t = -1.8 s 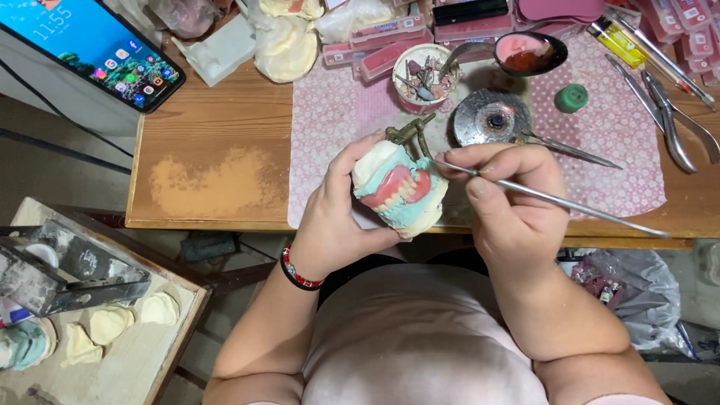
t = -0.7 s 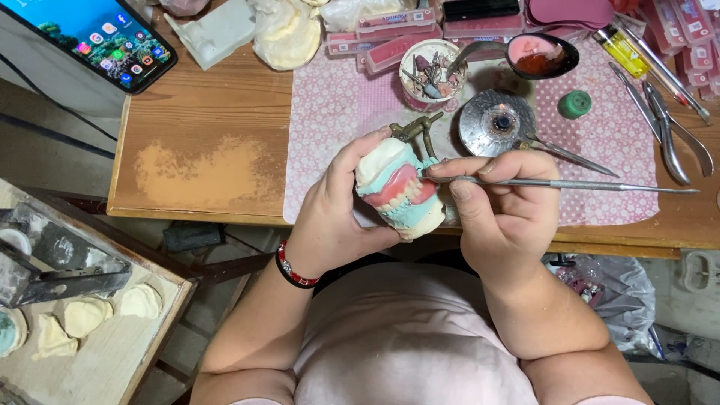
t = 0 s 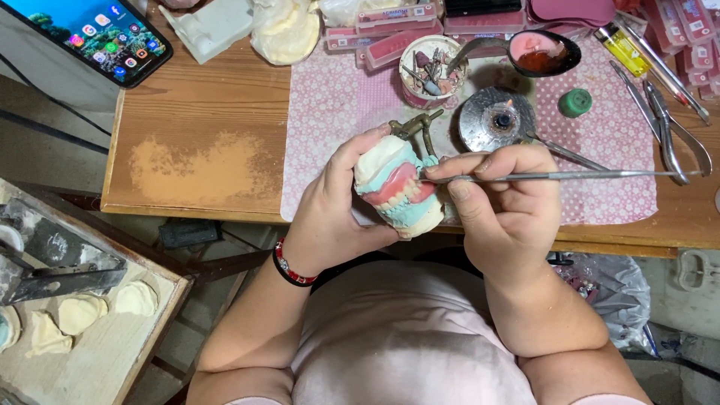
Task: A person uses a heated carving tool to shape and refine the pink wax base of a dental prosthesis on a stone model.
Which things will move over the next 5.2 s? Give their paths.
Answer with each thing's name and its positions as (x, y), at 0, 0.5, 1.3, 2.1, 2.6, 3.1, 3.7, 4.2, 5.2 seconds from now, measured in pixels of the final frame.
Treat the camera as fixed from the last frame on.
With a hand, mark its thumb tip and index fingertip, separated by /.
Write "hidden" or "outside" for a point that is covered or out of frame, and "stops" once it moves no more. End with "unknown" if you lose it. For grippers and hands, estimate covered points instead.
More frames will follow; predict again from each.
long metal wax carving tool: (559, 175) (559, 171) (563, 166) (558, 180) (566, 171) (564, 157) (563, 156) (560, 153) (561, 141)
right hand: (459, 180)/(491, 174) (459, 180)/(488, 173) (462, 179)/(491, 170) (460, 179)/(490, 176) (460, 178)/(490, 170) (461, 167)/(491, 160) (461, 171)/(488, 162) (461, 172)/(488, 161) (462, 168)/(485, 154)

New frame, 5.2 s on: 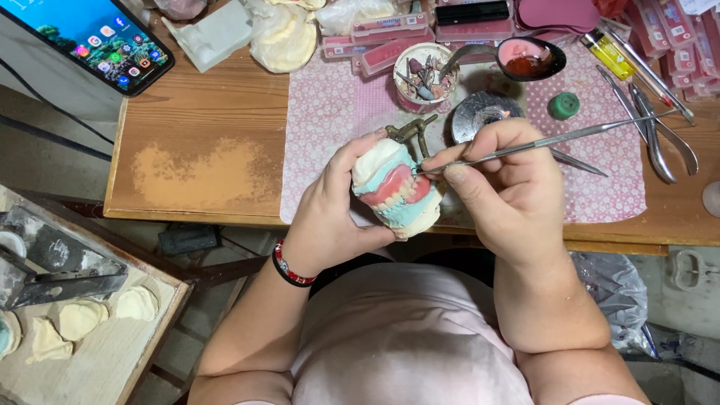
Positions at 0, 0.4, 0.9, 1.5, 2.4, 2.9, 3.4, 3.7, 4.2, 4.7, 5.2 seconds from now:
long metal wax carving tool: (547, 142) (546, 138) (543, 145) (544, 169) (545, 166) (546, 165) (546, 163) (547, 163) (546, 164) (545, 158) (548, 156)
right hand: (455, 169)/(477, 156) (455, 165)/(477, 153) (453, 171)/(479, 161) (454, 182)/(477, 174) (454, 180)/(479, 171) (455, 179)/(480, 170) (452, 177)/(482, 168) (452, 182)/(478, 171) (451, 181)/(477, 170) (452, 180)/(477, 168) (457, 184)/(483, 169)

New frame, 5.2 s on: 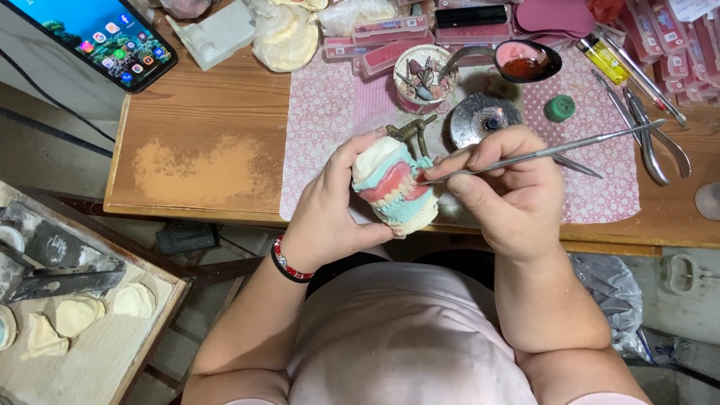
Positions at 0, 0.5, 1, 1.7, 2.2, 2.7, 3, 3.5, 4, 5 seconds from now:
long metal wax carving tool: (544, 152) (544, 156) (545, 148) (546, 190) (540, 196) (562, 187) (543, 203) (543, 206) (543, 206) (668, 131)
right hand: (456, 179)/(481, 165) (453, 178)/(480, 165) (460, 179)/(483, 164) (462, 193)/(488, 187) (456, 198)/(483, 190) (481, 188)/(509, 178) (453, 202)/(480, 197) (457, 204)/(486, 198) (457, 203)/(486, 196) (586, 102)/(634, 109)

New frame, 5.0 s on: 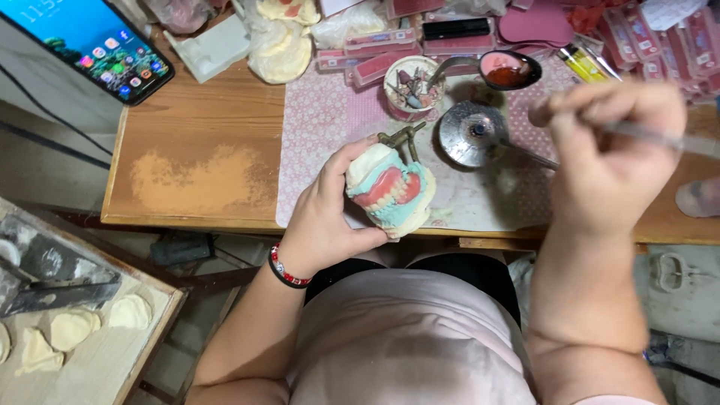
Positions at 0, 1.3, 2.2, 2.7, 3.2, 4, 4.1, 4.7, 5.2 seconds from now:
long metal wax carving tool: (636, 132) (580, 171) (511, 220) (511, 214) (511, 214) (499, 229) stops
right hand: (561, 106)/(603, 112) (495, 160)/(509, 164) (438, 202)/(459, 202) (438, 204)/(458, 201) (441, 207)/(465, 203) (430, 212)/(459, 211) stops

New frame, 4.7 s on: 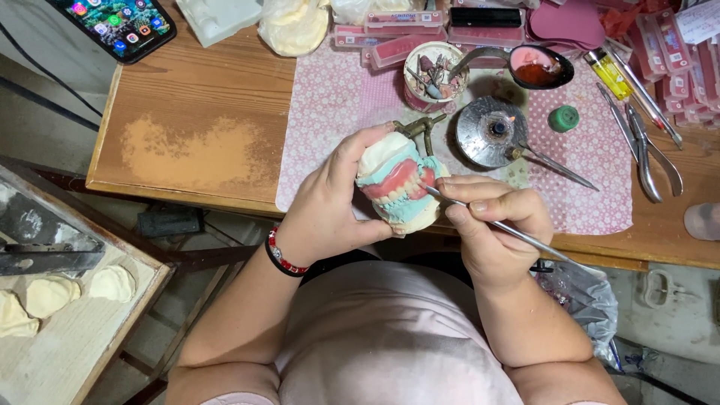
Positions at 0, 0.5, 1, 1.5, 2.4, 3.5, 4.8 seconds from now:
dental stone model with pink wax denture: (401, 182) (401, 182) (401, 183) (400, 182) (401, 182) (406, 171) (407, 162)
long metal wax carving tool: (515, 233) (513, 236) (497, 255) (499, 253) (498, 251) (557, 217) (680, 20)
left hand: (403, 225)/(385, 133) (409, 229)/(385, 133) (410, 227)/(385, 133) (408, 227)/(384, 132) (403, 227)/(386, 133) (421, 222)/(386, 118) (417, 216)/(382, 111)
right hand: (452, 213)/(480, 214) (448, 217)/(477, 218) (437, 224)/(462, 230) (438, 227)/(468, 235) (444, 227)/(473, 230) (492, 208)/(520, 202) (604, 43)/(634, 37)

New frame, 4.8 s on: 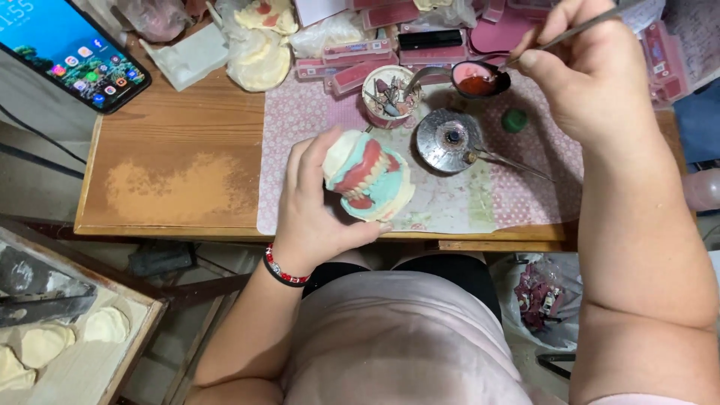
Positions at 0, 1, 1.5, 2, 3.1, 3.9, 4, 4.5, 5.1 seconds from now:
dental stone model with pink wax denture: (367, 175) (355, 189) stops
long metal wax carving tool: (579, 29) (486, 202) (480, 210) (478, 211) (472, 212) (455, 224) (453, 221) (459, 227) (455, 228)
left hand: (383, 223)/(338, 133) (377, 227)/(329, 156) stops
right hand: (524, 53)/(545, 47) (415, 201)/(438, 195) (403, 203)/(426, 199) (405, 203)/(428, 201) (403, 205)/(427, 202) (397, 211)/(422, 206) (403, 207)/(426, 205) (398, 209)/(424, 211) (400, 212)/(425, 211)

